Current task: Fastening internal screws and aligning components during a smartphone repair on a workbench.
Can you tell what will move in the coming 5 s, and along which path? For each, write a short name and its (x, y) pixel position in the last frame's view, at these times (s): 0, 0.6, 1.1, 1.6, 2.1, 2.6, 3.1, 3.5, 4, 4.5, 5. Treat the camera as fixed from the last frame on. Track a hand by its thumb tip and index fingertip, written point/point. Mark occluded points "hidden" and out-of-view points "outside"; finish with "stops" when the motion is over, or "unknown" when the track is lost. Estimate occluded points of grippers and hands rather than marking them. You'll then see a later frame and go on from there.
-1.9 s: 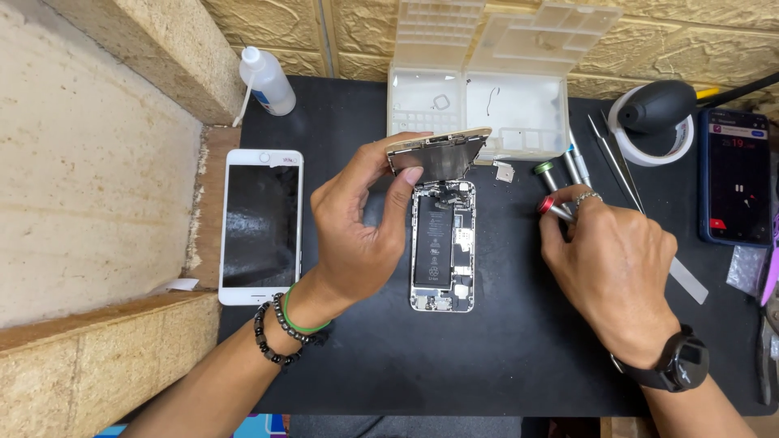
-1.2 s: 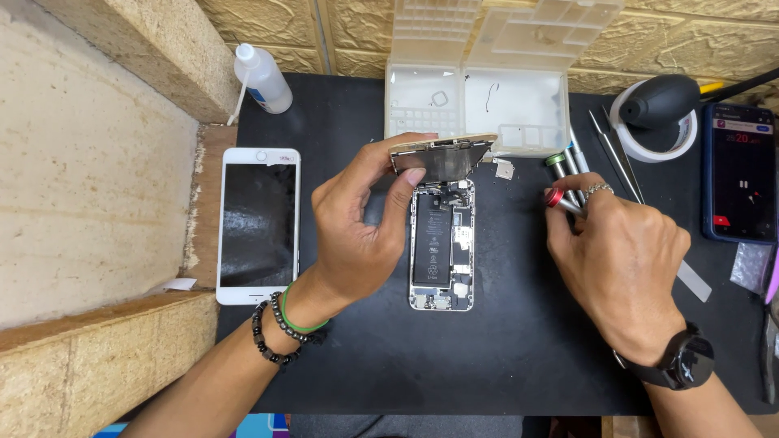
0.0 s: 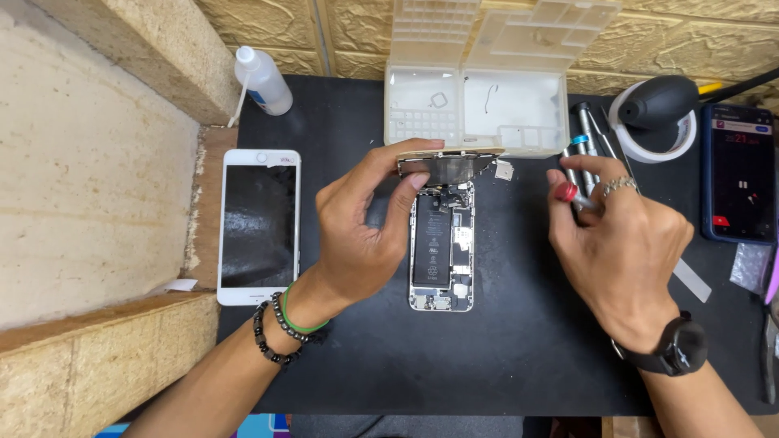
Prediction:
phone display assembly with metal backing: (447, 165) (478, 164) (477, 144) (480, 137) (482, 135) (483, 136) (480, 147) (480, 165) (484, 171) stops
red-capped precision screwdriver: (577, 198) (529, 201) (527, 196) (524, 189) (525, 188) (523, 192) (526, 192) (526, 202) (524, 224) (525, 207) (523, 208)
left hand: (417, 172)/(431, 151) (444, 172)/(461, 146) (427, 162)/(438, 142) (415, 164)/(431, 136) (417, 162)/(433, 139) (417, 166)/(433, 146) (415, 167)/(432, 162) (417, 173)/(442, 162) stops
right hand: (558, 172)/(572, 167) (492, 188)/(500, 185) (493, 175)/(498, 169) (492, 169)/(496, 165) (490, 168)/(495, 166) (490, 170)/(495, 168) (489, 174)/(495, 173) (490, 181)/(498, 184) (493, 194)/(513, 187) (492, 182)/(502, 186) (495, 182)/(502, 189)

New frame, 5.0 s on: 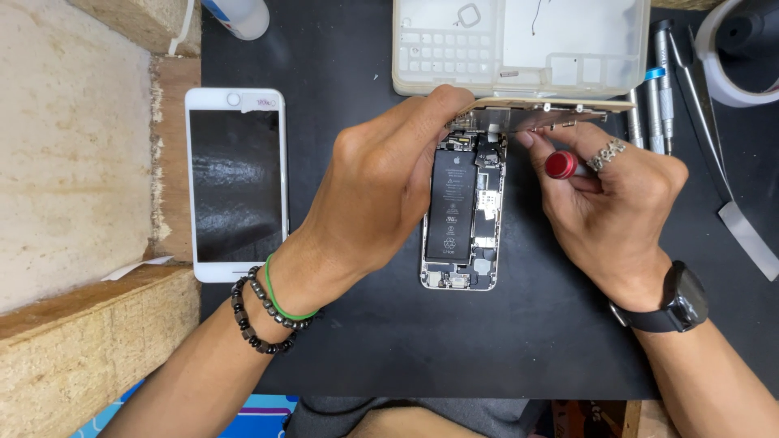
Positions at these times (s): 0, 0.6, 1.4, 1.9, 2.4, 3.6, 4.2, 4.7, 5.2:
phone display assembly with metal backing: (528, 117) (529, 101) (531, 85) (534, 85) (532, 85) (523, 91) (529, 89) stops
red-capped precision screwdriver: (570, 168) (540, 197) (557, 199) (541, 221) (528, 222) (527, 215) (535, 207) (537, 212) (534, 218)
left hand: (433, 121)/(470, 111) (425, 119)/(469, 97) (431, 116)/(469, 93) (434, 117)/(470, 89) (432, 117)/(469, 96) (436, 116)/(471, 100) (434, 117)/(471, 93) stops
right hand: (535, 133)/(543, 143) (497, 160)/(506, 152) (511, 159)/(528, 156) (500, 175)/(505, 175) (493, 182)/(488, 170) (503, 176)/(494, 157) (520, 149)/(502, 138) (519, 148)/(506, 140) (531, 155)/(500, 160)

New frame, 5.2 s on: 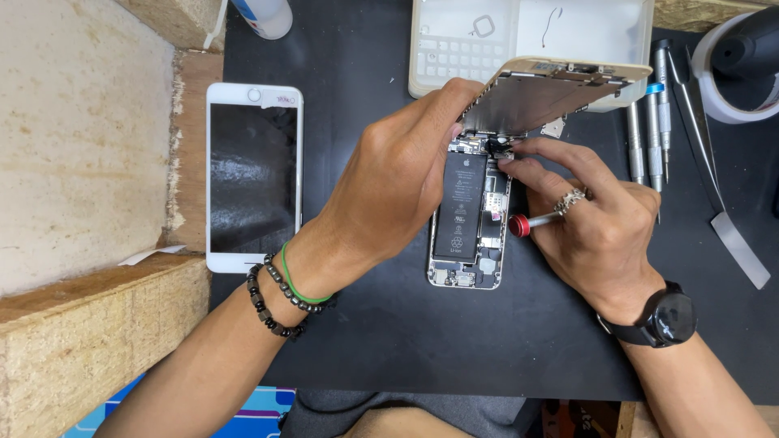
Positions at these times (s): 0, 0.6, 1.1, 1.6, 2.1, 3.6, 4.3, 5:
red-capped precision screwdriver: (540, 220) (542, 206) (546, 199) (545, 199) (554, 193) (542, 201) (537, 211) (540, 204)
left hand: (449, 118)/(494, 96) (450, 120)/(492, 96) (442, 117)/(487, 107) (445, 118)/(486, 109) (430, 121)/(481, 107) (449, 117)/(489, 103) (425, 127)/(483, 104) (434, 123)/(485, 105)
right hand: (539, 160)/(510, 163) (519, 144)/(511, 144) (516, 138)/(519, 144) (517, 141)/(524, 140) (515, 138)/(527, 145) (527, 145)/(511, 138) (517, 148)/(505, 142) (518, 144)/(523, 158)

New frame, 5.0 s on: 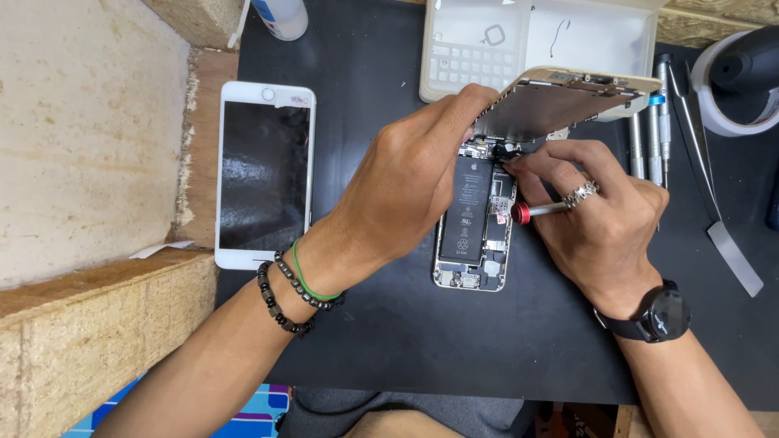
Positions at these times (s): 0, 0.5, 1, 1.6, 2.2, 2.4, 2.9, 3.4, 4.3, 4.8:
left hand: (447, 127)/(498, 111) (447, 126)/(497, 110) (447, 127)/(496, 113) (444, 128)/(495, 109) (446, 124)/(495, 110) (448, 124)/(495, 109) (447, 125)/(494, 115) (466, 125)/(503, 110) (461, 122)/(500, 113) (457, 124)/(496, 118)
right hand: (524, 150)/(529, 164) (524, 154)/(514, 169) (513, 150)/(534, 170) (532, 153)/(533, 165) (548, 154)/(504, 163) (540, 153)/(513, 165) (557, 145)/(512, 154) (562, 154)/(512, 155) (560, 157)/(512, 159) (573, 172)/(511, 161)

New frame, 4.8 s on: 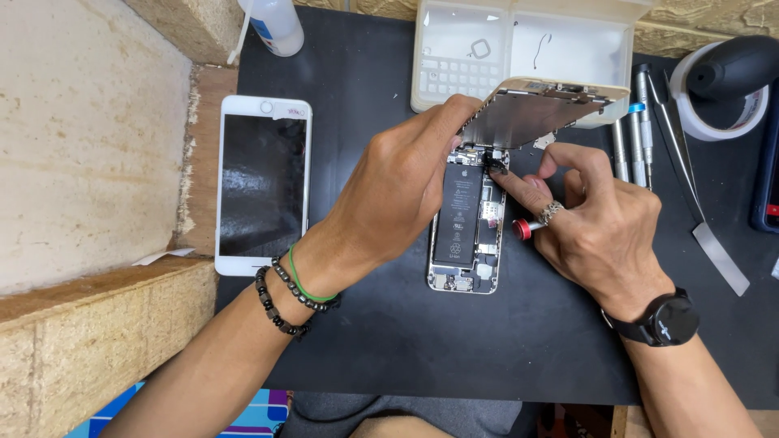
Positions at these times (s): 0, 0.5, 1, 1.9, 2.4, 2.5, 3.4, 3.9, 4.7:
left hand: (445, 133)/(482, 126) (446, 132)/(481, 124) (443, 135)/(483, 125) (448, 132)/(482, 125) (449, 132)/(480, 124) (447, 131)/(480, 124) (447, 130)/(482, 125) (452, 134)/(487, 119) (452, 133)/(492, 110)
right hand: (560, 177)/(500, 167) (557, 176)/(500, 166) (557, 174)/(497, 167) (556, 182)/(506, 167) (548, 177)/(501, 168) (554, 180)/(502, 166) (566, 203)/(498, 166) (559, 180)/(513, 161) (506, 173)/(524, 163)

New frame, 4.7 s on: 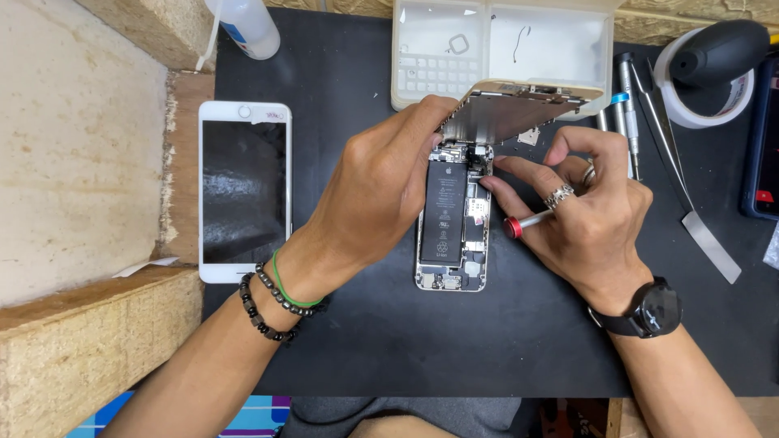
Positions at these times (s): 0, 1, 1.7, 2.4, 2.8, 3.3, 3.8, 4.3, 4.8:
red-capped precision screwdriver: (531, 221) (527, 223) (513, 219) (513, 220) (510, 221) (502, 224) (509, 221) (532, 222) (524, 226)
left hand: (429, 132)/(467, 107) (428, 131)/(463, 118) (425, 130)/(458, 125) (419, 131)/(458, 125) (421, 131)/(457, 122) (427, 133)/(460, 116) (430, 132)/(457, 122) (426, 131)/(456, 123) (415, 132)/(458, 116)
right hand: (490, 169)/(507, 158) (524, 152)/(499, 163) (504, 148)/(482, 159) (507, 148)/(480, 160) (502, 149)/(483, 162) (524, 158)/(476, 164) (504, 155)/(479, 162) (517, 153)/(510, 154) (540, 184)/(496, 169)

